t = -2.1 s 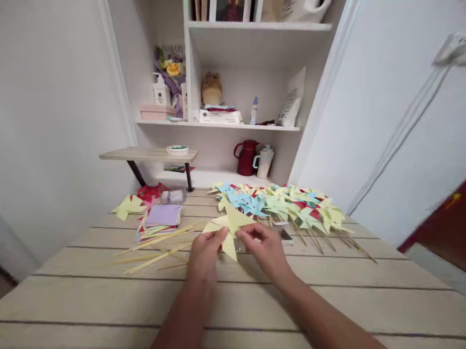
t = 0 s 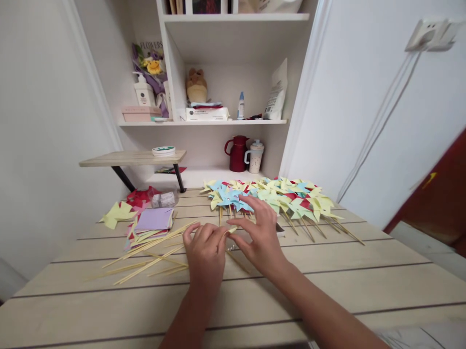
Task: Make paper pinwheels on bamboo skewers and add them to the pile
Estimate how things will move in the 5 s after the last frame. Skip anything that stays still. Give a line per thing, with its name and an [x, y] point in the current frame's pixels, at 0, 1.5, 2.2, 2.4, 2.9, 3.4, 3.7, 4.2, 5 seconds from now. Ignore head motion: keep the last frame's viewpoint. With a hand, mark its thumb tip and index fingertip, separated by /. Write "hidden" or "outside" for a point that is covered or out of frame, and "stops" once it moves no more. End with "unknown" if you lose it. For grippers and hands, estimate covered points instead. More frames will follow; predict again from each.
yellow paper pinwheel: [232, 230] [230, 227] [214, 228] [217, 228] [222, 227] [226, 227] [228, 227] stops
left hand: [224, 230]/[230, 232] [227, 227]/[226, 226] [213, 226]/[212, 223] [213, 226]/[214, 224] [221, 227]/[220, 224] [224, 228]/[223, 225] [226, 230]/[224, 227] stops
right hand: [234, 230]/[229, 224] [231, 230]/[232, 230] [235, 237]/[221, 233] [233, 235]/[227, 237] [233, 230]/[234, 233] [232, 233]/[239, 238] [234, 231]/[241, 236] [238, 230]/[245, 229] [236, 230]/[240, 200]

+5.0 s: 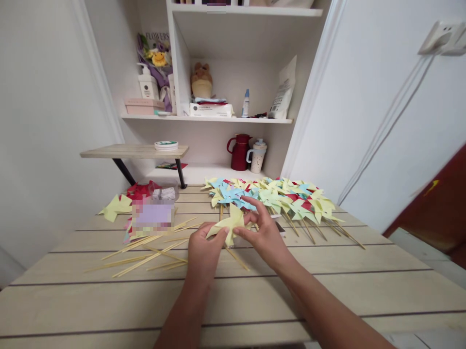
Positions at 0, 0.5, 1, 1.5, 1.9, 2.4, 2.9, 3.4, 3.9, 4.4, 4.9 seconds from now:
yellow paper pinwheel: [232, 224] [234, 220] [231, 221] [218, 222] [222, 222] [223, 223] [225, 223] [221, 222] [229, 223] [236, 220] [231, 227]
left hand: [229, 228]/[227, 226] [234, 223]/[230, 224] [234, 223]/[229, 226] [217, 220]/[216, 219] [225, 224]/[224, 228] [224, 225]/[224, 229] [228, 225]/[226, 229] [222, 223]/[221, 225] [229, 226]/[226, 228] [226, 231]/[211, 211] [224, 231]/[225, 219]
right hand: [237, 228]/[242, 198] [239, 224]/[246, 199] [237, 222]/[246, 200] [238, 232]/[228, 225] [232, 228]/[233, 231] [232, 228]/[237, 233] [233, 229]/[239, 235] [236, 218]/[239, 201] [230, 228]/[235, 234] [240, 221]/[245, 229] [234, 230]/[237, 233]

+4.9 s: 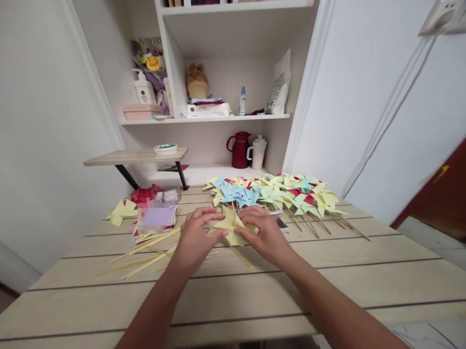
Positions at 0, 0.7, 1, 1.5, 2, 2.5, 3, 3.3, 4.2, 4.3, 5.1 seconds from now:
yellow paper pinwheel: [232, 226] [230, 231] [225, 223] [212, 220] [210, 214] [210, 216] [214, 218] stops
left hand: [225, 230]/[225, 218] [228, 232]/[229, 233] [224, 226]/[225, 226] [213, 220]/[206, 220] [209, 217]/[201, 216] [209, 219]/[202, 219] [214, 220]/[208, 217] [215, 220]/[210, 217] stops
right hand: [235, 228]/[238, 231] [231, 232]/[236, 234] [239, 218]/[239, 217] [241, 220]/[239, 222] [241, 241]/[239, 241] [241, 240]/[239, 244] [243, 251]/[248, 250] [243, 248]/[245, 246] [249, 239]/[246, 240] [250, 240]/[247, 241] [243, 251]/[246, 248]

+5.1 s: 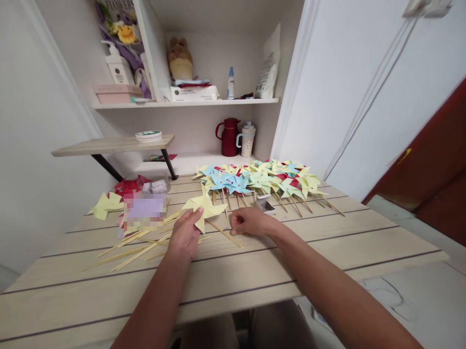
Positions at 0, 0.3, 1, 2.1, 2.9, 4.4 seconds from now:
right hand: [234, 234]/[237, 231] [235, 227]/[233, 229] [233, 227]/[231, 229] [232, 215]/[233, 221] [239, 234]/[238, 237] [248, 251]/[245, 252]

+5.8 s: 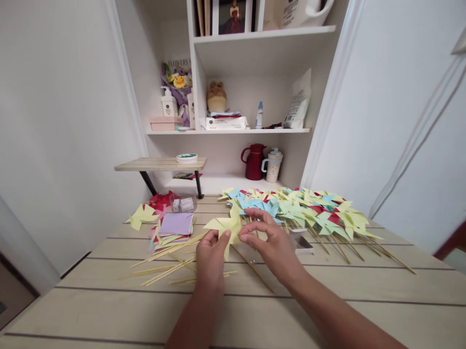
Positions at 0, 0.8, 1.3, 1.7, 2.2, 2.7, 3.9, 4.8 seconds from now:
yellow paper pinwheel: [230, 228] [244, 232] stops
left hand: [232, 230]/[229, 233] [245, 234]/[240, 242] [246, 233]/[241, 239] stops
right hand: [240, 235]/[240, 235] [248, 235]/[248, 237] [249, 235]/[249, 239] [247, 235]/[249, 238] [250, 235]/[250, 240] [249, 236]/[248, 239] [251, 233]/[250, 237] [251, 235]/[250, 241]

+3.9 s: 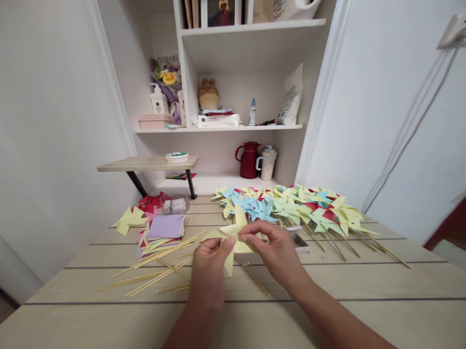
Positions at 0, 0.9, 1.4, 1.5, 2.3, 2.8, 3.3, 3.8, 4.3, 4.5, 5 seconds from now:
yellow paper pinwheel: [235, 235] [234, 234] [220, 231] [222, 233] [221, 232] [220, 232] [220, 232] [224, 233] [225, 235] [225, 233] [234, 234]
left hand: [237, 236]/[234, 237] [238, 235]/[236, 239] [222, 234]/[217, 238] [223, 234]/[217, 236] [222, 234]/[216, 238] [220, 233]/[215, 234] [219, 233]/[214, 234] [224, 235]/[217, 237] [227, 234]/[222, 238] [227, 234]/[222, 238] [234, 236]/[233, 243]
right hand: [242, 234]/[241, 238] [243, 236]/[242, 244] [253, 227]/[253, 232] [253, 236]/[252, 240] [249, 249]/[244, 249] [248, 249]/[243, 247] [249, 253]/[247, 255] [250, 254]/[247, 256] [252, 230]/[251, 236] [241, 241]/[240, 245] [239, 240]/[238, 245]

